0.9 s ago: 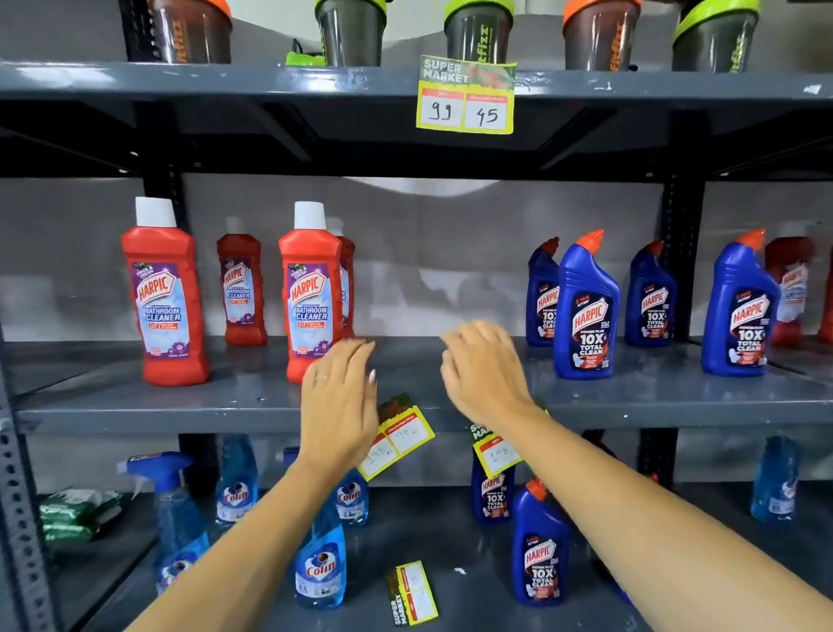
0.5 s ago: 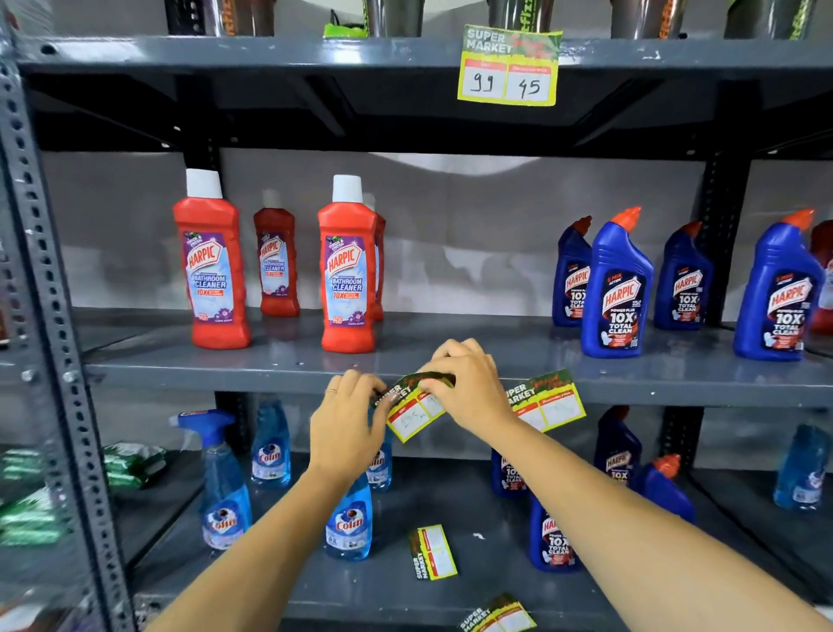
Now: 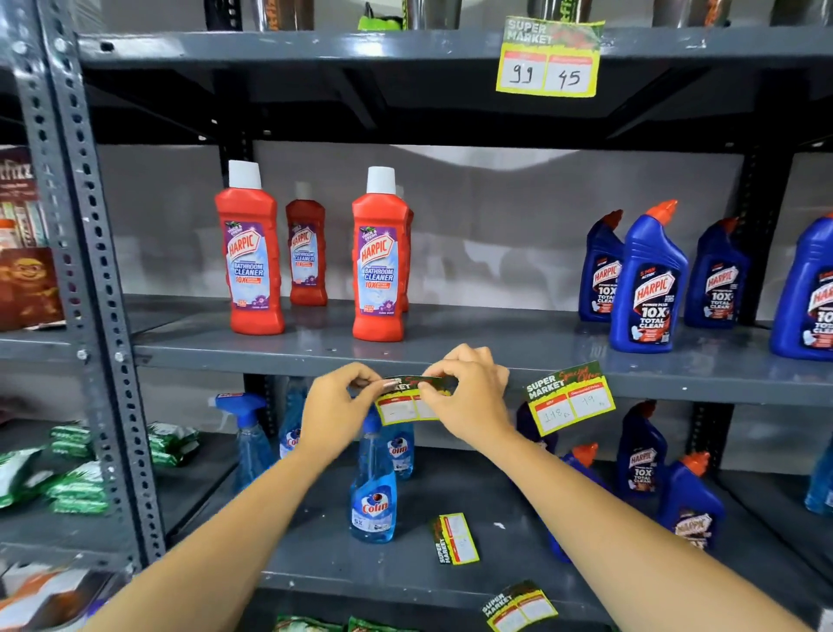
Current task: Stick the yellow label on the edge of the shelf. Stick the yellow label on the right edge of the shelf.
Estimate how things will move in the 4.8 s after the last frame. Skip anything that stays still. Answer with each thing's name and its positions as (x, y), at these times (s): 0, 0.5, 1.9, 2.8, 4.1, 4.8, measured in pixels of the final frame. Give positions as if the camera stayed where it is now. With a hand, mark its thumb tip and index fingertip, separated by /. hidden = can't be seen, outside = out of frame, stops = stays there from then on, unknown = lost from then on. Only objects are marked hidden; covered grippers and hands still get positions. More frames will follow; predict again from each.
yellow supermarket price label: (411, 399) (306, 383) stops
yellow supermarket price label: (570, 397) (570, 397) (559, 402) (602, 409) (739, 412) (736, 411)
left hand: (386, 384)/(384, 390) (293, 359)/(283, 366) (521, 414)/(506, 435) (563, 393)/(559, 416) (705, 387)/(681, 395) (639, 438)/(590, 464)
right hand: (421, 376)/(421, 375) (327, 366)/(336, 371) (556, 373)/(567, 349) (612, 384)/(611, 386) (744, 386)/(803, 376) (802, 433)/(821, 431)

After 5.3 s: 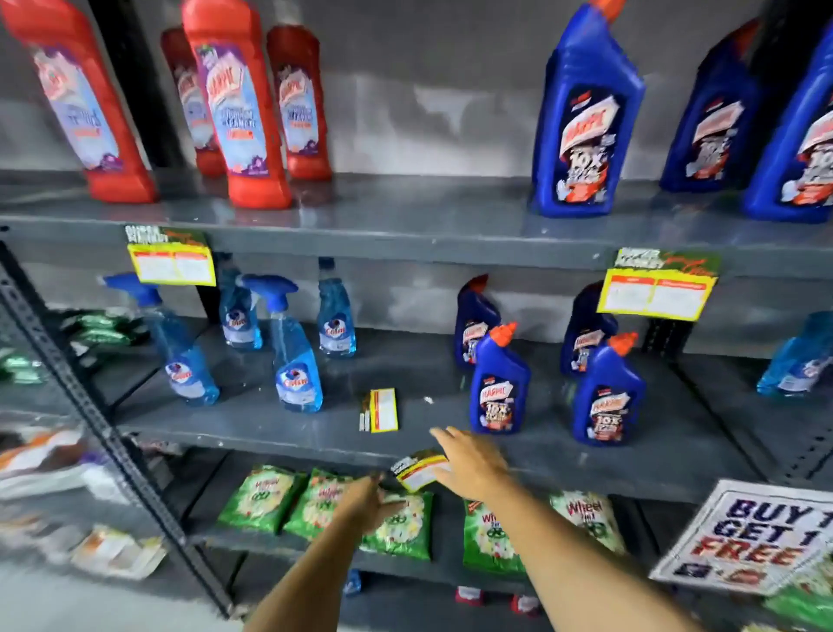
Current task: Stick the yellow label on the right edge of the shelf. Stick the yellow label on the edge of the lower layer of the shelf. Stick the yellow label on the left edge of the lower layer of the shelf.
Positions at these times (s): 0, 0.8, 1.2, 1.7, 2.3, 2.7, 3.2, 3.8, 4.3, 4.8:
yellow supermarket price label: (422, 469) (428, 504) (534, 505) (551, 488) (562, 492) (582, 498) stops
yellow supermarket price label: (379, 410) (379, 410) (379, 410) (379, 410) (379, 410) (379, 410) (381, 422) (333, 444) (211, 463) (209, 453)
left hand: (418, 484)/(385, 483) (407, 492)/(394, 511) (519, 492)/(504, 502) (538, 476)/(527, 478) (542, 474)/(514, 468) (370, 422)/(354, 433) (359, 429)/(351, 431) (309, 436)/(305, 445) (191, 449)/(193, 449) (193, 441)/(193, 433)
right hand: (436, 466)/(436, 429) (439, 493)/(437, 501) (545, 507)/(550, 507) (568, 486)/(580, 488) (581, 485)/(618, 489) (468, 444)/(474, 443) (370, 406)/(366, 390) (337, 427)/(330, 424) (222, 450)/(222, 454) (223, 442)/(231, 442)

